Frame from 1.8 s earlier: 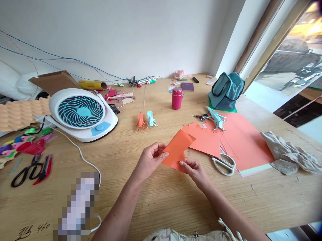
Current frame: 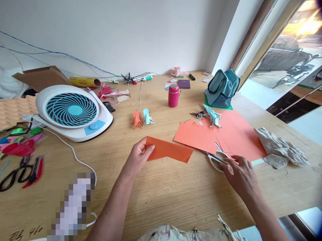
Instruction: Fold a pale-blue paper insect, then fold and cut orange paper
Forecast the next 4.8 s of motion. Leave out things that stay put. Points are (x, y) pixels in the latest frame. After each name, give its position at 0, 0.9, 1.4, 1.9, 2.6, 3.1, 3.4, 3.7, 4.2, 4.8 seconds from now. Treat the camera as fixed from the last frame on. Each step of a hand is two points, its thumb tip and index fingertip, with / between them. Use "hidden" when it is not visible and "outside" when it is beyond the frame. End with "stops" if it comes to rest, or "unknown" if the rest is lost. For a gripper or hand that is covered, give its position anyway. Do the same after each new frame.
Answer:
folded orange paper: (168, 150) (175, 172) (169, 175) (164, 166) (165, 144) (163, 142) (162, 140) (162, 141) (165, 139) (168, 139)
white-handled scissors: (217, 159) (200, 149) (180, 153) (184, 158) (194, 147) (189, 151) (188, 152) (189, 152) (191, 152) (190, 155)
left hand: (157, 144)/(158, 145) (166, 162)/(172, 149) (166, 155)/(165, 160) (158, 147)/(158, 152) (156, 144)/(157, 138) (168, 147)/(165, 145) (166, 145)/(163, 145) (170, 147)/(167, 147) (168, 146)/(163, 144) (166, 145)/(158, 135)
right hand: (221, 164)/(223, 160) (187, 164)/(188, 159) (172, 167)/(175, 163) (177, 170)/(179, 167) (180, 156)/(186, 153) (175, 162)/(180, 158) (175, 162)/(179, 158) (176, 161)/(180, 157) (177, 161)/(181, 156) (179, 162)/(181, 159)

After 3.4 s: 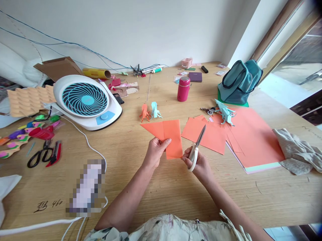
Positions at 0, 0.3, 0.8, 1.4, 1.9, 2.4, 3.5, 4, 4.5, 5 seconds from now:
folded orange paper: (169, 135) (170, 135) (172, 134) (175, 134) (174, 137) (160, 131) (160, 131) stops
white-handled scissors: (196, 149) (197, 149) (199, 149) (198, 152) (194, 158) (188, 163) (184, 167) stops
left hand: (173, 139)/(170, 139) (177, 142)/(174, 142) (176, 141)/(171, 139) (173, 140)/(166, 129) (175, 141)/(172, 138) (160, 132)/(160, 129) (163, 134)/(159, 130) (162, 134)/(157, 129) (162, 134)/(157, 127) (162, 133)/(155, 124)
right hand: (182, 158)/(186, 154) (183, 156)/(187, 152) (184, 156)/(188, 152) (185, 157)/(188, 155) (185, 159)/(185, 156) (185, 165)/(177, 165) (187, 168)/(173, 177) (186, 165)/(174, 177) (186, 167)/(175, 181) (186, 166)/(174, 180)

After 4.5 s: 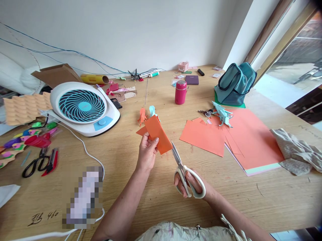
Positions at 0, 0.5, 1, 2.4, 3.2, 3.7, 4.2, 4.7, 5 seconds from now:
folded orange paper: (156, 133) (156, 133) (153, 131) (144, 136) (153, 138) stops
white-handled scissors: (184, 171) (184, 172) (182, 173) (179, 178) (179, 179) (179, 176) stops
left hand: (160, 138)/(155, 131) (160, 138)/(153, 128) (155, 137)/(128, 122) (133, 132)/(103, 119) (149, 134)/(161, 130) (154, 138)/(160, 132) (157, 140)/(161, 130) (153, 134)/(154, 131) (153, 134)/(155, 131)
right hand: (185, 172)/(175, 187) (185, 171)/(173, 186) (183, 173)/(172, 188) (180, 181)/(170, 192) (180, 183)/(170, 191) (181, 180)/(170, 190) (181, 176)/(170, 184) (182, 179)/(170, 189) (184, 178)/(171, 189)

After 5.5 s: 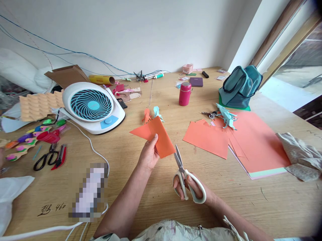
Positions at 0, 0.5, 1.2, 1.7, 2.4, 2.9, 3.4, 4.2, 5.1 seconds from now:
folded orange paper: (156, 135) (156, 133) (156, 133) (155, 132) (160, 134) (162, 135) (162, 135) (165, 136) (166, 139)
left hand: (158, 134)/(158, 131) (169, 142)/(167, 138) (168, 142)/(167, 138) (167, 142)/(165, 138) (173, 145)/(171, 142) (175, 147)/(174, 143) (175, 147)/(174, 143) (178, 149)/(176, 142) (166, 139)/(167, 137)
right hand: (186, 177)/(175, 189) (187, 176)/(174, 187) (188, 177)/(177, 191) (186, 178)/(178, 191) (187, 176)/(178, 189) (189, 174)/(176, 186) (190, 173)/(181, 188) (192, 170)/(182, 188) (190, 174)/(178, 187)

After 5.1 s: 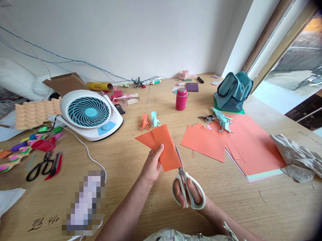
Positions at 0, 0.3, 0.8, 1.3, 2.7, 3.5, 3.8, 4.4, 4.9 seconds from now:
folded orange paper: (163, 145) (162, 145) (163, 146) (166, 148) (168, 149) (169, 151) stops
white-handled scissors: (184, 178) (183, 180) (184, 178) (186, 176) (187, 175) (188, 174) stops
left hand: (163, 144)/(165, 142) (164, 144)/(163, 143) (166, 146)/(166, 144) (170, 148)/(170, 145) (172, 150)/(171, 147) (173, 152)/(173, 150) (174, 152)/(174, 150) (175, 152)/(174, 149) (176, 153)/(175, 152)
right hand: (188, 179)/(177, 193) (187, 181)/(174, 198) (189, 179)/(174, 193) (190, 175)/(175, 189) (190, 175)/(176, 188) (191, 174)/(177, 188) (191, 173)/(179, 191) (184, 175)/(181, 190) (193, 175)/(181, 189)

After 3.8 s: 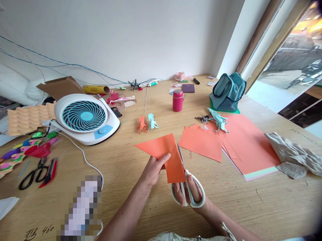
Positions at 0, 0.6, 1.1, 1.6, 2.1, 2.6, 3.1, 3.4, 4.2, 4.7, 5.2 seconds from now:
folded orange paper: (167, 153) (167, 153) (167, 154) (168, 154) (169, 154) (168, 156) (170, 158) (170, 158) (165, 153) (157, 153) (173, 159)
white-handled scissors: (185, 175) (186, 175) (186, 175) (187, 175) (188, 175) (187, 176) (188, 177) (188, 176) (185, 177) (201, 169) (196, 156)
left hand: (171, 153)/(171, 152) (172, 154)/(171, 151) (173, 155)/(172, 154) (173, 155)/(173, 153) (174, 156)/(173, 153) (168, 151)/(167, 148) (169, 153)/(168, 148) (169, 152)/(168, 148) (162, 149)/(160, 143) (155, 145)/(153, 141) (168, 149)/(170, 151)
right hand: (188, 174)/(177, 194) (181, 176)/(179, 192) (189, 176)/(178, 191) (192, 168)/(192, 179) (180, 181)/(176, 189) (181, 177)/(173, 191) (175, 187)/(174, 189) (164, 193)/(172, 204) (189, 175)/(174, 191) (198, 177)/(191, 180) (187, 157)/(186, 152)

